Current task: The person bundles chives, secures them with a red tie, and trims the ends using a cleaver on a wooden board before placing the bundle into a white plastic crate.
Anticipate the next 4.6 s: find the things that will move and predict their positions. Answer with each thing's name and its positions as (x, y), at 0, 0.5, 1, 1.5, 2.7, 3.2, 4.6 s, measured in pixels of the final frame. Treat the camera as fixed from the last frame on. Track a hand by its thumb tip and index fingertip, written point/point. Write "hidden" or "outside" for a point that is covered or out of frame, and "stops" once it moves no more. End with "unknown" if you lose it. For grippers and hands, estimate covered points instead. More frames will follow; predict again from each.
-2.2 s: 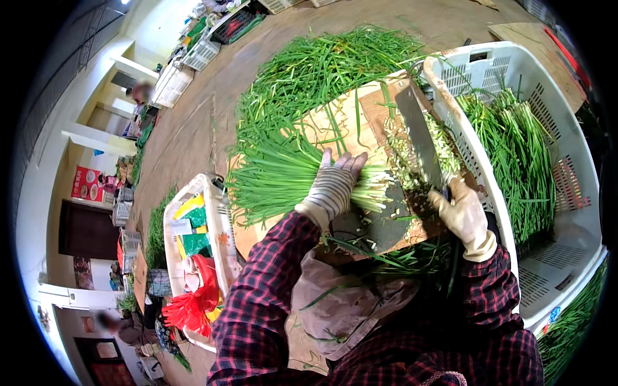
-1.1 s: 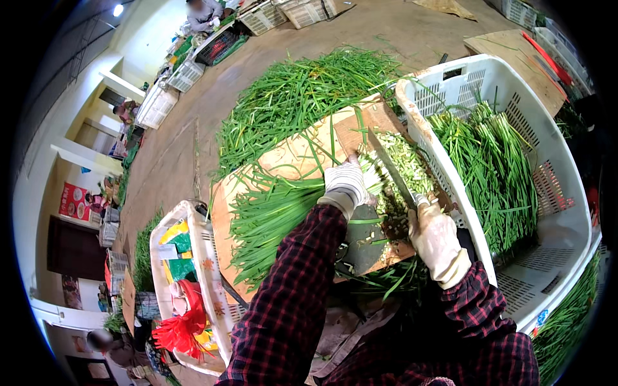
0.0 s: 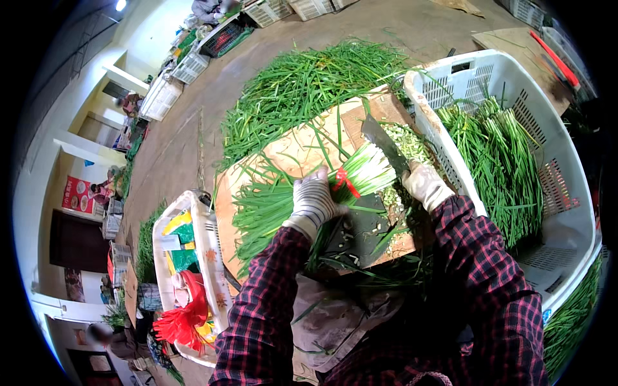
chive bundle with red tie: (307, 198) (252, 272) (305, 313) (303, 317) (295, 324) (303, 325) (308, 329)
black-handled cleaver: (387, 150) (394, 161) stops
pinkish-grey cloth: (338, 320) (338, 320) (338, 320) (338, 320) (355, 327) (338, 321) (333, 334)
left hand: (345, 214)/(325, 170) (288, 282)/(256, 240) (321, 323)/(292, 297) (321, 323)/(291, 301) (304, 347)/(274, 320) (317, 345)/(291, 321) (322, 346)/(295, 322)
right hand: (406, 171)/(409, 170) (340, 245)/(365, 224) (352, 291)/(355, 284) (339, 311)/(366, 290) (391, 303)/(391, 291) (344, 321)/(332, 303) (353, 316)/(335, 301)

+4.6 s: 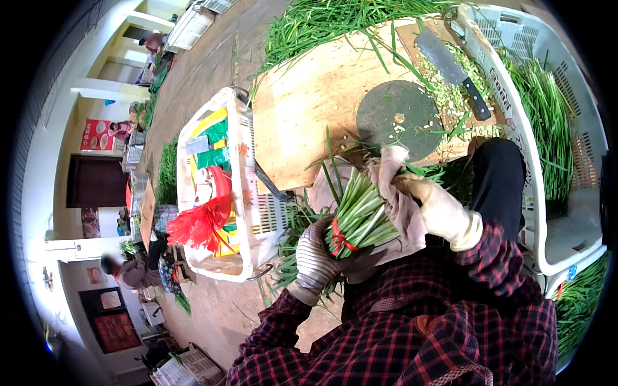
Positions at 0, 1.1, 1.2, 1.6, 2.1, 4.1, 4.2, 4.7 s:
chive bundle with red tie: (346, 230) (344, 238) (343, 236) (345, 231) (333, 239) (323, 101) (329, 97) (343, 101)
pinkish-grey cloth: (396, 207) (395, 220) (397, 216) (382, 240) stops
left hand: (358, 252)/(332, 221) (360, 252)/(336, 220) (358, 253)/(334, 220) (354, 250)/(329, 218) (353, 250)/(334, 215) (274, 89)/(324, 48) (279, 86)/(327, 47) (315, 98)/(339, 72)
right hand: (404, 208)/(387, 187) (396, 201)/(389, 190) (403, 208)/(395, 194) (463, 178)/(460, 159) (394, 212)/(397, 203) (364, 72)/(355, 25) (362, 65)/(357, 27) (423, 195)/(437, 196)

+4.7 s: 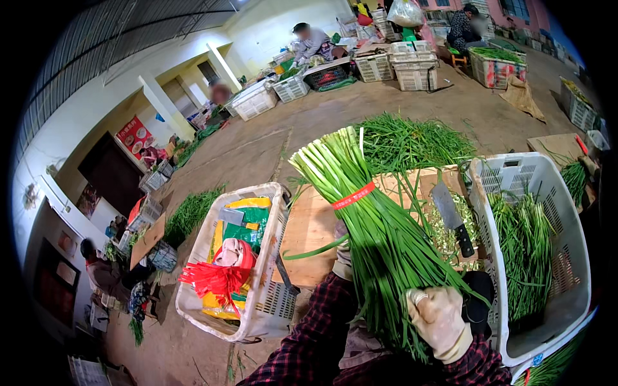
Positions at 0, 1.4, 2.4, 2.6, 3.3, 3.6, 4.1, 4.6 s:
chive bundle with red tie: (372, 234) (356, 226) (456, 199) (526, 222) (420, 241) (422, 281) (538, 262) (528, 323)
left hand: (353, 225)/(372, 210) (317, 188)/(305, 163) (375, 296)/(384, 248) (340, 260)/(347, 231) (414, 298)/(416, 286) (421, 317)/(426, 298) (512, 292)/(512, 258) (476, 324)/(511, 275)
right hand: (408, 301)/(417, 303) (455, 296)/(460, 279) (518, 188)/(504, 147) (535, 193)/(534, 157) (384, 295)/(409, 252) (391, 315)/(389, 308) (472, 337)/(507, 302) (522, 340)/(505, 327)

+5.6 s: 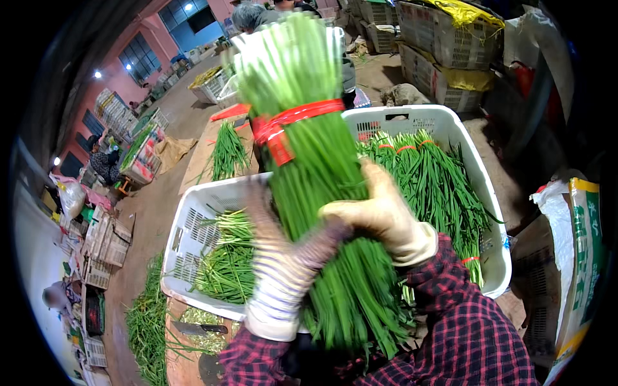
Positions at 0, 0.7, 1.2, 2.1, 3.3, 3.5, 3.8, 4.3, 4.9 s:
chive bundle with red tie: (319, 183) (278, 243) (364, 198) (401, 227) (399, 228) (396, 227) (395, 227) (394, 230) (396, 223)
left hand: (352, 234)/(291, 177) (280, 275)/(353, 302) (342, 177)/(381, 174) (412, 268)/(388, 262) (409, 280)/(379, 259) (410, 281)/(379, 259) (409, 282)/(380, 260) (407, 283)/(377, 261) (406, 279)/(381, 257)
right hand: (325, 212)/(320, 160) (354, 258)/(311, 207) (448, 216)/(455, 162) (417, 251)/(424, 242) (416, 262)/(417, 249) (412, 242)/(410, 225) (414, 220)/(411, 220) (437, 241)/(437, 219) (413, 269)/(412, 262)

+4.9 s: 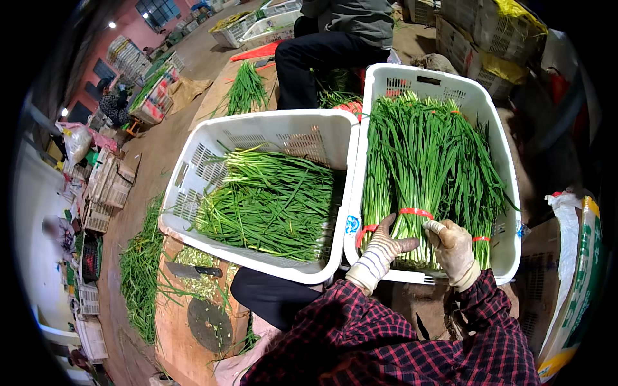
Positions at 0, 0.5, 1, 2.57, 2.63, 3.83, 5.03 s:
chive bundle with red tie: (417, 181) (417, 179) (442, 175) (417, 183) (414, 180) stops
left hand: (418, 243)/(394, 216) (414, 241)/(389, 217) (456, 239)/(436, 207) (418, 233)/(419, 217) (424, 225)/(427, 209) (420, 244)/(416, 202) (423, 216)/(416, 199)
right hand: (428, 233)/(429, 225) (551, 145)/(551, 136) (486, 191)/(445, 188) (407, 234)/(417, 224) (406, 234)/(407, 227) (444, 203)/(439, 203) (433, 193)/(438, 181)

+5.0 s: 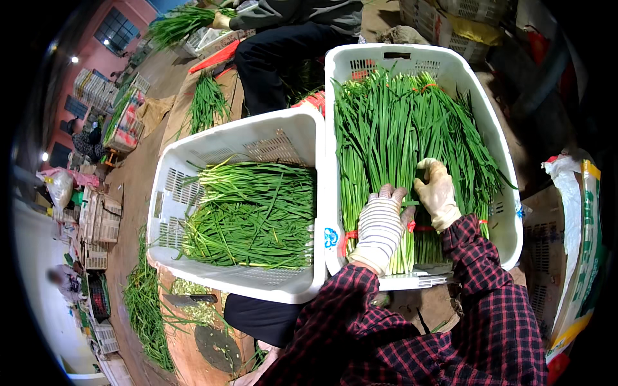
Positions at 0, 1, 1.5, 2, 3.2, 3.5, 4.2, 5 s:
chive bundle with red tie: (391, 172) (387, 169) (385, 169) (388, 170) (394, 175) (394, 175) (394, 174) (402, 165)
left hand: (410, 209)/(401, 191) (399, 211)/(393, 182) (406, 218)/(391, 182) (412, 237)/(392, 183) (399, 240)/(389, 184) (400, 240)/(390, 182) (403, 240)/(392, 183) (407, 239)/(405, 204)
right hand: (419, 180)/(423, 166) (402, 129)/(405, 126) (428, 126)/(420, 129) (423, 206)/(422, 199) (416, 226)/(420, 228) (421, 231)/(428, 224) (406, 257)/(412, 257) (392, 168)/(392, 153)

